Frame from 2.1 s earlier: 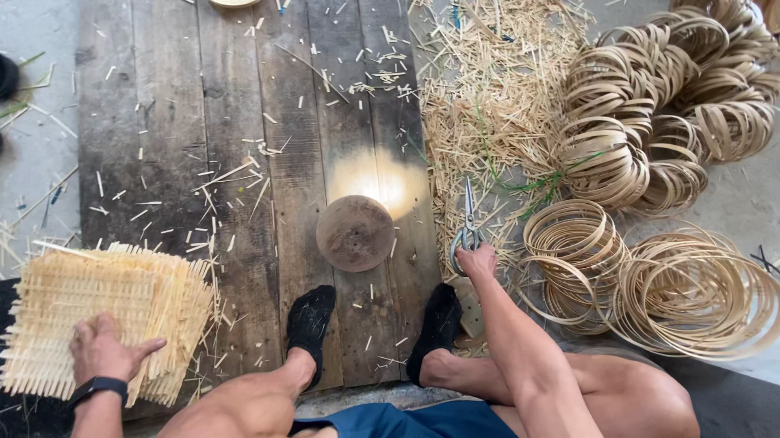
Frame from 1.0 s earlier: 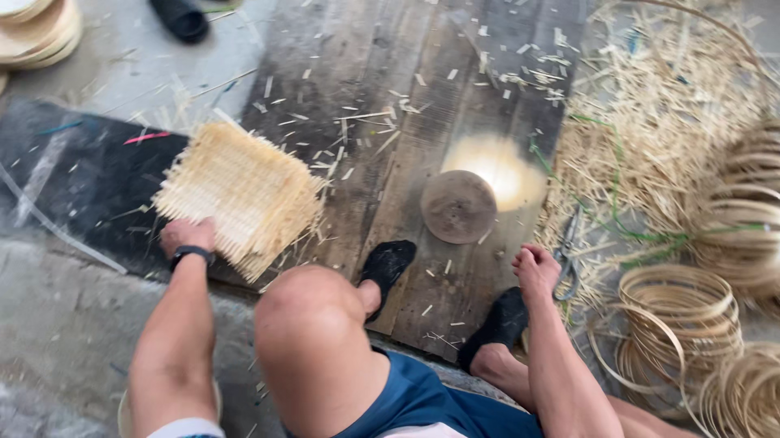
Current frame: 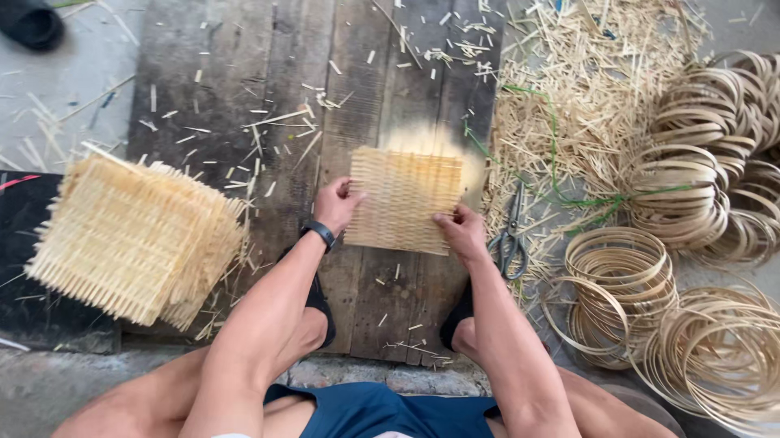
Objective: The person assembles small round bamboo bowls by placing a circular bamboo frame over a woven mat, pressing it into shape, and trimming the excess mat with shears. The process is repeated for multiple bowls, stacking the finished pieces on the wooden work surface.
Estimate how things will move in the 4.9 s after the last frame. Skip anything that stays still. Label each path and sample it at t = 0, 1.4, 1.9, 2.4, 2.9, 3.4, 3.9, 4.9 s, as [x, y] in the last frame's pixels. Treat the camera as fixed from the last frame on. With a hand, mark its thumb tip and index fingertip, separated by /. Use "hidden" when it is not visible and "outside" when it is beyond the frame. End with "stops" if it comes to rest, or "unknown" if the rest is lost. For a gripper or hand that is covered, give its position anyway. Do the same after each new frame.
square woven bamboo mat: [403, 201] [410, 194] [408, 192] [409, 191] [405, 195] [422, 199] stops
thin bamboo ring: [585, 315] [585, 315] [585, 315] [585, 315] [585, 315] [585, 315] [576, 296] [523, 192]
left hand: [368, 196]/[361, 182] [426, 210]/[456, 192] [418, 215]/[461, 187] [422, 211]/[458, 184] [419, 209]/[456, 186] [432, 227]/[459, 197] [457, 236]/[464, 206] [513, 227]/[511, 211]
right hand: [434, 215]/[438, 208] [445, 233]/[457, 228] [442, 231]/[456, 227] [441, 231]/[456, 226] [439, 233]/[452, 227] [561, 259]/[577, 249] [636, 295]/[630, 300] [510, 242]/[511, 227]

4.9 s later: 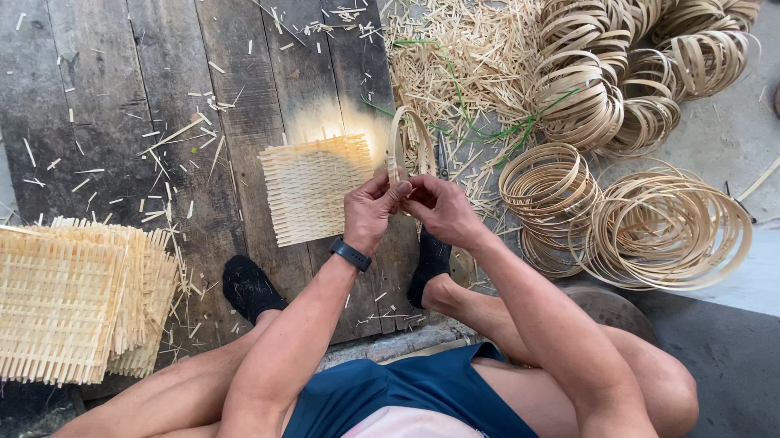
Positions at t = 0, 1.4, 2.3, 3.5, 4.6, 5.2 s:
thin bamboo ring: [408, 148] [380, 254] [393, 258] [338, 171] [341, 210] [341, 180]
thin bamboo ring: [417, 144] [466, 148] stops
left hand: [404, 187]/[400, 172] [339, 168]/[353, 203] [329, 166]/[349, 214] [266, 149]/[276, 172] [279, 168]/[284, 193] [264, 174]/[278, 198]
right hand: [403, 202]/[400, 187] [360, 202]/[366, 189] [360, 211]/[355, 201] [400, 143]/[390, 171] [380, 149]/[395, 176] [398, 139]/[391, 164]

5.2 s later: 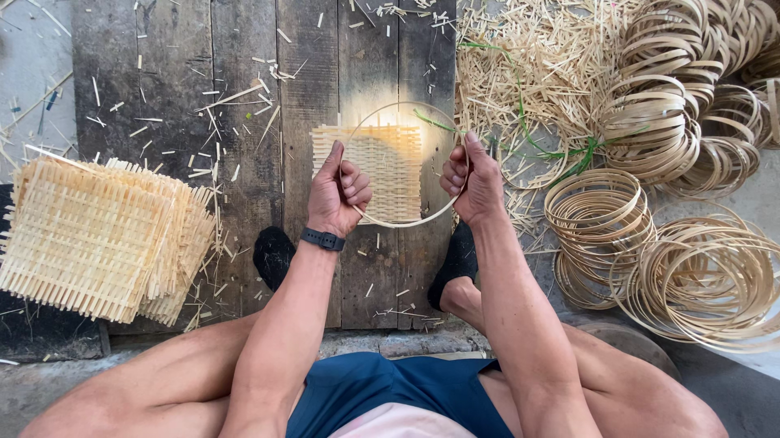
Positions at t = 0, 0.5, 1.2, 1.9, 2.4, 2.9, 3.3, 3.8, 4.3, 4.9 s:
thin bamboo ring: [403, 164] [383, 182] [360, 182] [361, 176] [362, 179] stops
left hand: [332, 143]/[341, 171] [323, 140]/[324, 164] [319, 179]/[312, 172] [318, 174]/[312, 169] [318, 180]/[299, 171] [318, 180]/[312, 182] [321, 183]/[314, 181] [320, 189]/[314, 183] [318, 190]/[310, 186] [356, 136]/[359, 141]
right hand: [475, 134]/[461, 159] [443, 144]/[432, 169] [403, 178]/[409, 168] [403, 173]/[410, 168] [405, 172]/[417, 166] [402, 177]/[411, 178] [402, 175]/[408, 173] [401, 174]/[406, 173] [402, 178]/[405, 179] [363, 230]/[361, 241]

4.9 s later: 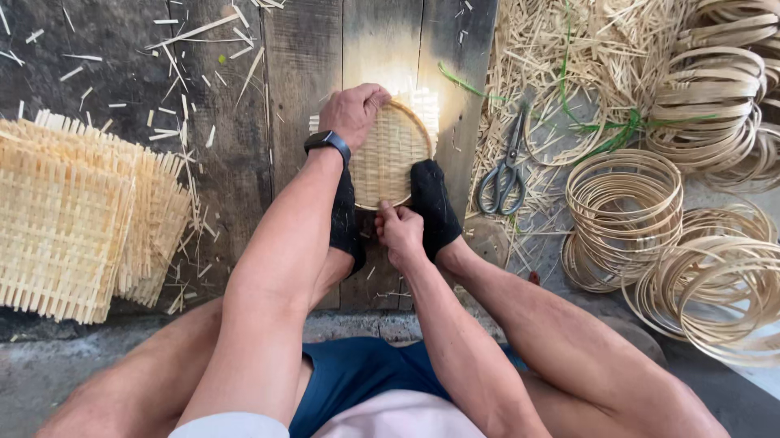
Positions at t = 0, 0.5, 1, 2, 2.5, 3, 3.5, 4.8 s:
metal shears: [507, 165] [507, 165] [507, 165] [507, 165] [507, 165] [496, 173] [494, 171] [526, 157]
square woven bamboo mat: [380, 152] [384, 158] [380, 153] [378, 153] [426, 144] [394, 161] [402, 142] [440, 175]
thin bamboo ring: [381, 155] [385, 161] [380, 150] [378, 151] [423, 145] [394, 161] [402, 142] [441, 174]
round wooden mold: hidden hidden hidden hidden [419, 126] [397, 160] [405, 141] [442, 181]
left hand: [383, 97]/[385, 102] [391, 103]/[386, 102] [387, 94]/[380, 99] [382, 92]/[357, 103] [422, 172]/[414, 169] [426, 179]/[395, 121] [428, 138]/[398, 97] [451, 138]/[449, 126]
right hand: [381, 206]/[377, 218] [402, 205]/[396, 214] [411, 112]/[427, 102] [412, 98]/[409, 110] [704, 179]/[698, 200] [480, 211]/[505, 198] [483, 205]/[503, 191] [466, 151]/[467, 135]

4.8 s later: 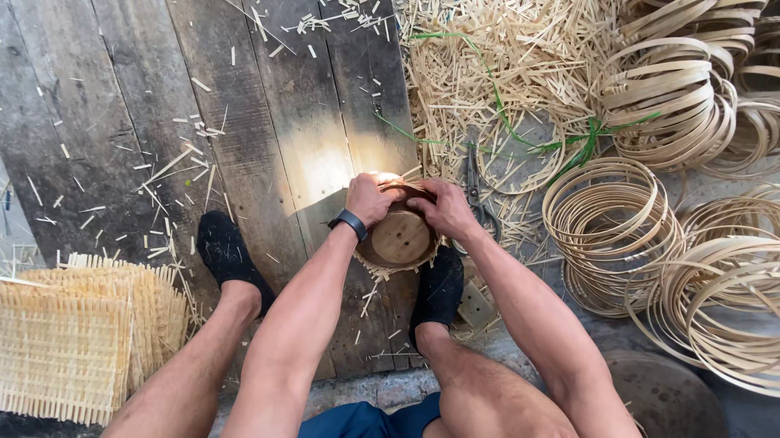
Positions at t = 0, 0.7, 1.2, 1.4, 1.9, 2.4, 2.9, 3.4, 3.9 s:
metal shears: [474, 195] [473, 198] [479, 247] [453, 225] [456, 203] [457, 199] [437, 194] [454, 191] [434, 195]
square woven bamboo mat: [396, 227] [390, 217] [380, 216] [378, 212] [381, 211] [379, 215] [376, 220] [374, 213] [374, 211]
thin bamboo ring: [396, 226] [392, 216] [382, 214] [380, 211] [383, 211] [381, 213] stops
round wooden mold: [399, 232] [395, 218] [385, 215] [384, 213] [386, 213] [383, 218] [383, 225] stops
left hand: [400, 191]/[399, 180] [421, 245]/[394, 191] [416, 234]/[387, 185] [415, 232]/[385, 184] [412, 238]/[390, 185] [402, 247]/[399, 192] [377, 265]/[409, 214] [402, 250]/[386, 195] [394, 256]/[395, 199]
right hand: [411, 202]/[413, 186] [464, 234]/[492, 217] [472, 266]/[494, 261] [453, 248]/[482, 230] [472, 216]/[489, 208] [479, 209]/[486, 205] [463, 207]/[473, 193] [462, 211]/[487, 187] [450, 219]/[470, 199]

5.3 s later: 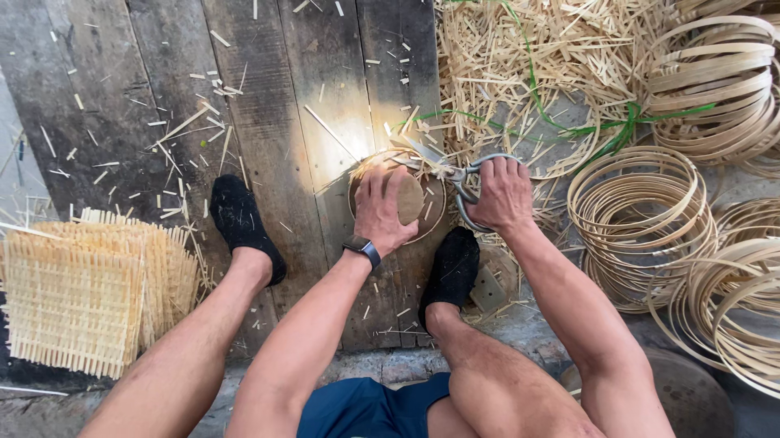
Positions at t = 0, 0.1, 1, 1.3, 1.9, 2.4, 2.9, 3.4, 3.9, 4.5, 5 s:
metal shears: [456, 175] [460, 178] [455, 175] [466, 182] [476, 171] [509, 168] stops
thin bamboo ring: [397, 197] [395, 197] [395, 200] [391, 198] [390, 197] [401, 207] [402, 208] [402, 209] [404, 211] [394, 211] [392, 206]
left hand: [415, 223]/[399, 168] [410, 224]/[403, 168] [417, 224]/[398, 169] [417, 224]/[403, 171] [403, 234]/[415, 182] [400, 169]/[380, 153] [406, 165]/[399, 161] [363, 173]/[357, 174] [365, 195]/[358, 191] [372, 240]/[377, 233] [375, 239]/[373, 228]
right hand: [468, 196]/[489, 176] [480, 192]/[492, 177] [467, 196]/[490, 172] [487, 195]/[496, 178] [497, 183]/[508, 178] [467, 204]/[475, 192] [443, 199]/[448, 197] [492, 179]/[484, 182] [448, 206]/[453, 203] [436, 222]/[437, 221] [436, 219]/[453, 198]

